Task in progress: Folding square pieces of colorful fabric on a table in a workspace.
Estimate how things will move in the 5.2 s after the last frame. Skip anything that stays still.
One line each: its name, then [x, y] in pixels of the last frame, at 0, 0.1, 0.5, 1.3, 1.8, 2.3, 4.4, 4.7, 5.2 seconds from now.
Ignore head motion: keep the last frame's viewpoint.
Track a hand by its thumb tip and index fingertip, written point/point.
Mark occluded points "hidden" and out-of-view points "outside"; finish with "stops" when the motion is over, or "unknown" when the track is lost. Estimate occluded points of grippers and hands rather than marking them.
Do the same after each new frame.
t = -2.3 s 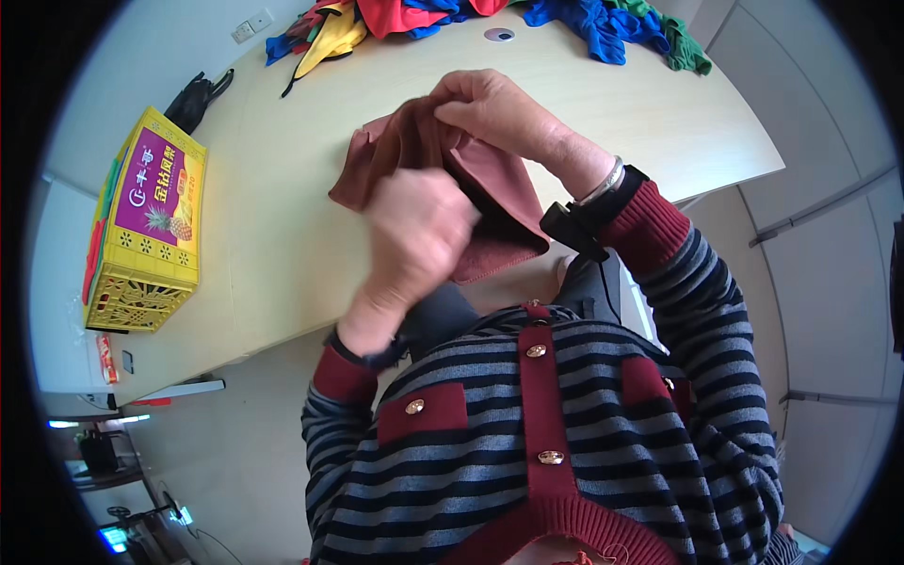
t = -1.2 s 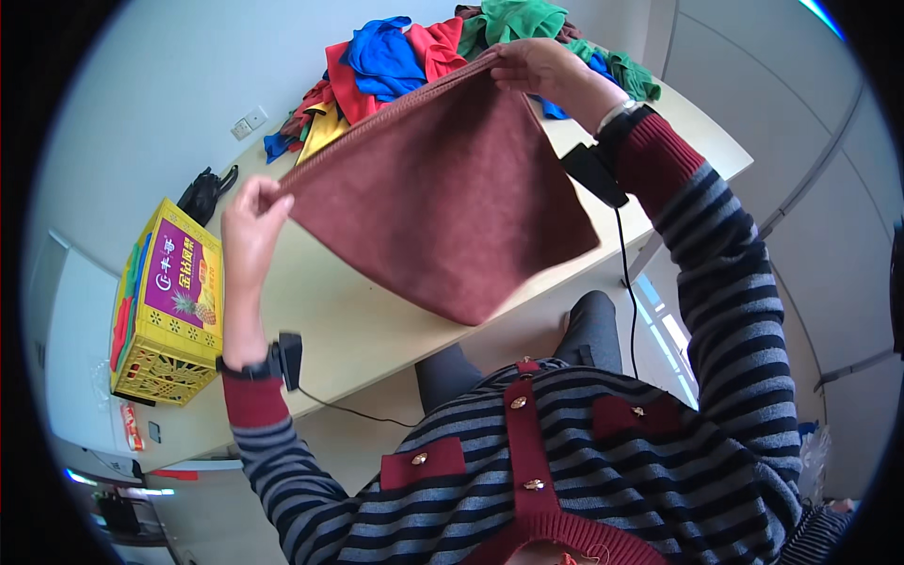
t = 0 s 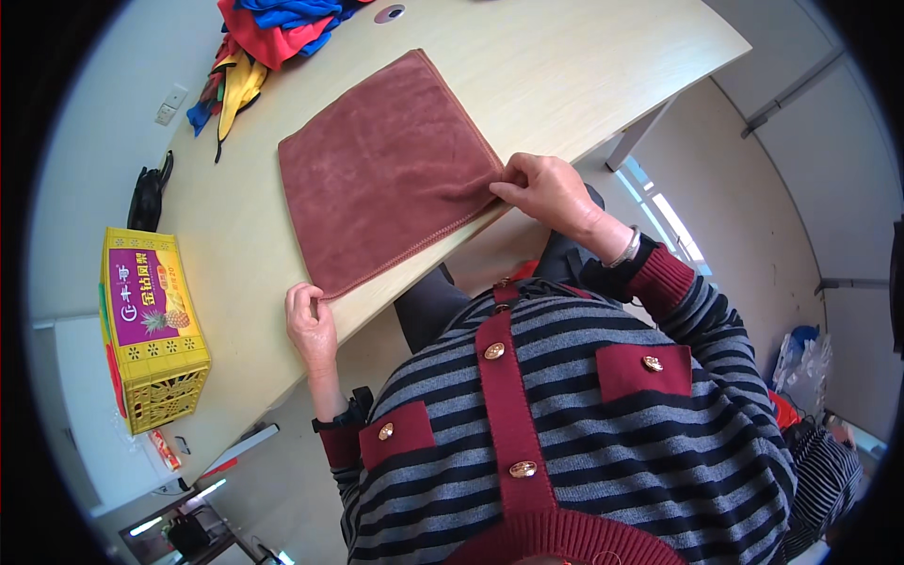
left hand: [318, 303]/[316, 297] [318, 304]/[316, 298] [319, 304]/[317, 299] [314, 314]/[316, 309] [361, 250]/[339, 219] [336, 217]/[316, 187] [241, 360]/[229, 358] [340, 154]/[326, 142] [338, 145]/[318, 131]
right hand: [502, 184]/[509, 184] [503, 184]/[513, 183] [498, 190]/[509, 185] [512, 193]/[524, 192] [385, 260]/[371, 211] [403, 178]/[394, 132] [443, 133]/[421, 104] [351, 145]/[334, 119] [396, 92]/[392, 61]

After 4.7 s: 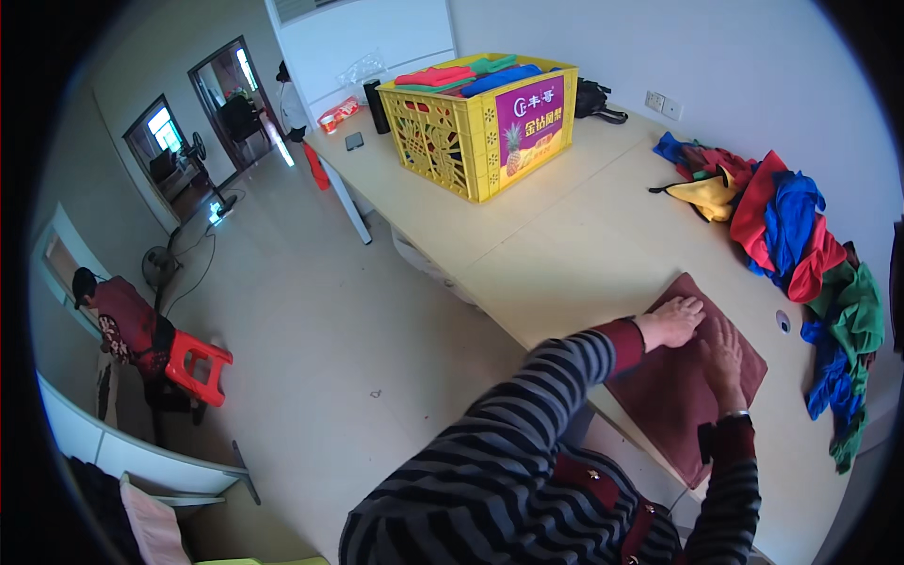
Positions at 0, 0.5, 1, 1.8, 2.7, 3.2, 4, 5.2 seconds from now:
reddish-brown square cloth: [685, 370] [689, 376] [684, 376] [685, 373] [704, 384] [700, 380] [688, 371] [685, 363]
right hand: [701, 343]/[717, 319] [739, 364]/[759, 349] [705, 340]/[724, 323] [741, 378]/[763, 369] [711, 463]/[738, 449] [680, 461]/[708, 437] [612, 427]/[630, 412] [672, 431]/[693, 402]

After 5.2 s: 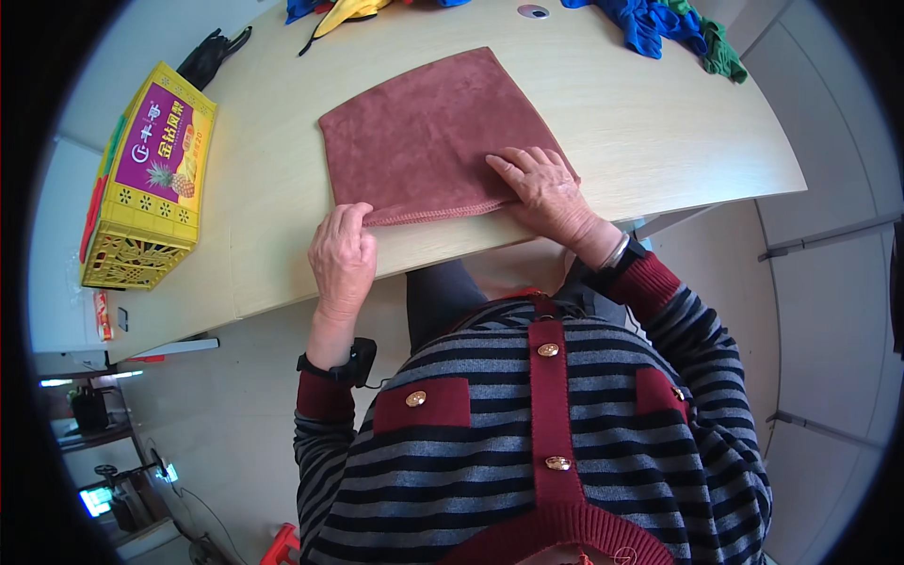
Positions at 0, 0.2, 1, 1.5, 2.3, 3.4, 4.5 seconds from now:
reddish-brown square cloth: [439, 141] [431, 139] [435, 163] [441, 163] [438, 166] [432, 170] [422, 145]
left hand: [356, 231]/[362, 205] [357, 239]/[361, 214] [408, 257]/[403, 245] [473, 224]/[471, 219] [318, 354]/[320, 362] [350, 281]/[349, 266] [322, 162]/[315, 162]
right hand: [509, 199]/[495, 157] [545, 171]/[526, 149] [565, 198]/[546, 177] unknown

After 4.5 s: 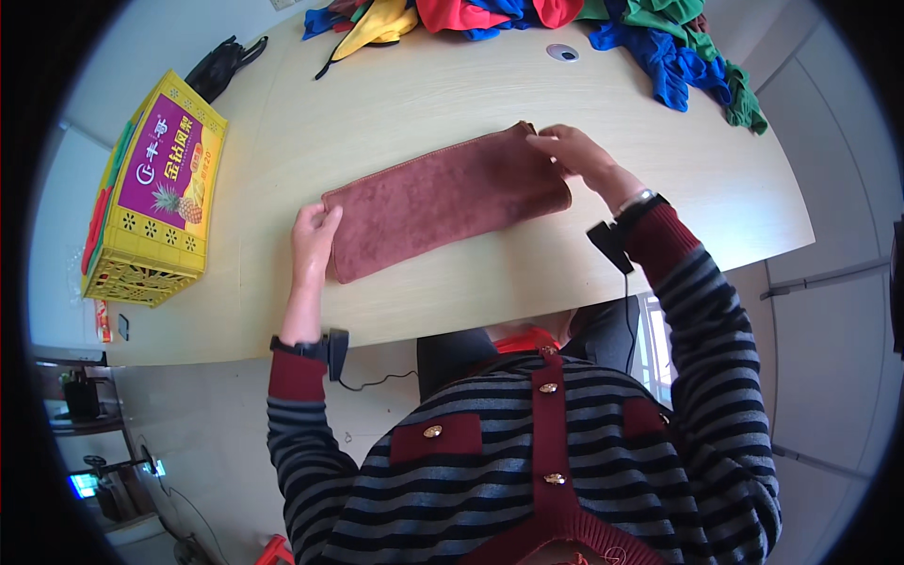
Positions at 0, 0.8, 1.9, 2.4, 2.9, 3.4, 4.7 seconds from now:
reddish-brown square cloth: [444, 199] [457, 224] [467, 262] [470, 263] [474, 266] [454, 105] [485, 240]
left hand: [337, 208]/[329, 206] [347, 273]/[328, 253] [353, 304]/[335, 283] [351, 292]/[336, 270] [344, 299]/[332, 278] [293, 80]/[294, 79] [374, 230]/[352, 204]
right hand: [530, 139]/[536, 139] [573, 225]/[573, 201] [590, 268]/[588, 249] [589, 263]/[583, 248] [596, 273]/[587, 255] [616, 56]/[601, 46] [588, 195]/[584, 175]

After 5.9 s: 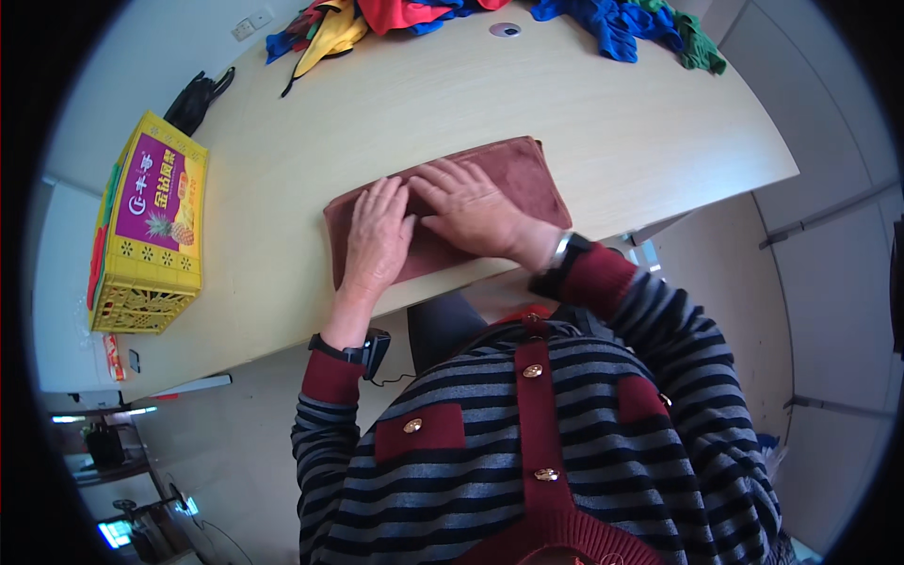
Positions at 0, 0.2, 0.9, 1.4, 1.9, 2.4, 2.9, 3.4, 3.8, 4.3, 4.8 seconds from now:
reddish-brown square cloth: [445, 209] [446, 212] [449, 214] [450, 217] [445, 215] [446, 216] [454, 211] [454, 213] [463, 218] [452, 219] [435, 219]
left hand: [395, 217]/[389, 185] [428, 225]/[412, 187] [363, 235]/[333, 215] [490, 217]/[469, 177] [343, 245]/[312, 233] [512, 195]/[495, 158] [341, 252]/[317, 230] [479, 201]/[468, 170] unknown
right hand: [439, 215]/[428, 173] [443, 206]/[448, 161] [531, 173]/[542, 140] [493, 186]/[494, 151] [503, 171]/[504, 141] [525, 177]/[538, 143] [542, 172]/[551, 141] [491, 195]/[506, 154] [480, 303]/[459, 258] [486, 205]/[487, 166] [506, 221]/[502, 180]

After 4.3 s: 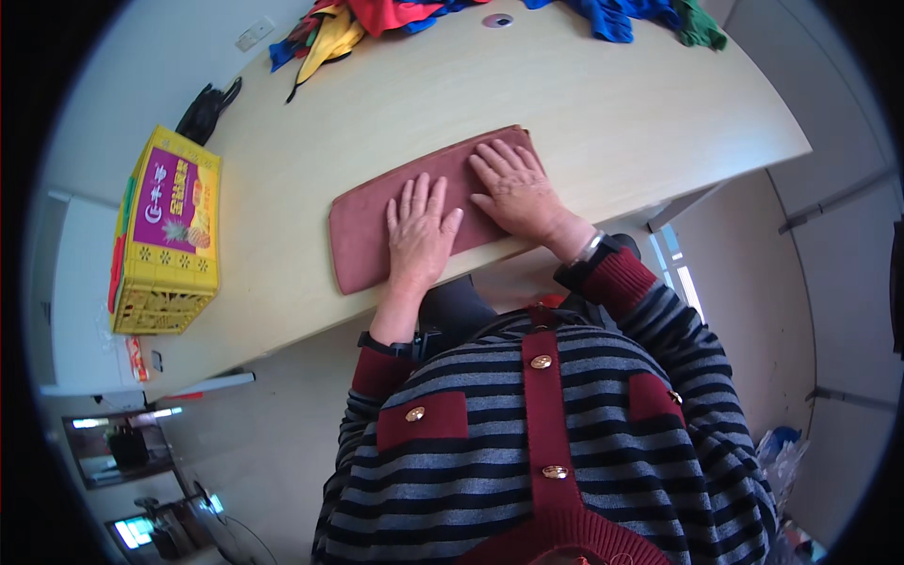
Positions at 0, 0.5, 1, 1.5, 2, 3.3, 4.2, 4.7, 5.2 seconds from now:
reddish-brown square cloth: [444, 208] [398, 218] [419, 210] [414, 210] [437, 196] [512, 182] [489, 185] [414, 166] [414, 166]
left hand: [455, 211]/[441, 179] [329, 265]/[312, 266] [356, 223]/[352, 220] [330, 214]/[333, 203] [377, 153]/[380, 145] [451, 206]/[445, 171] [481, 189]/[473, 155] [384, 285]/[412, 379] outside
right hand: [476, 192]/[475, 154] [497, 207]/[490, 166] [441, 197]/[436, 161] [428, 198]/[424, 164] [452, 253]/[434, 221] [431, 214]/[432, 167] [536, 164]/[540, 139] [558, 160]/[558, 155] unknown

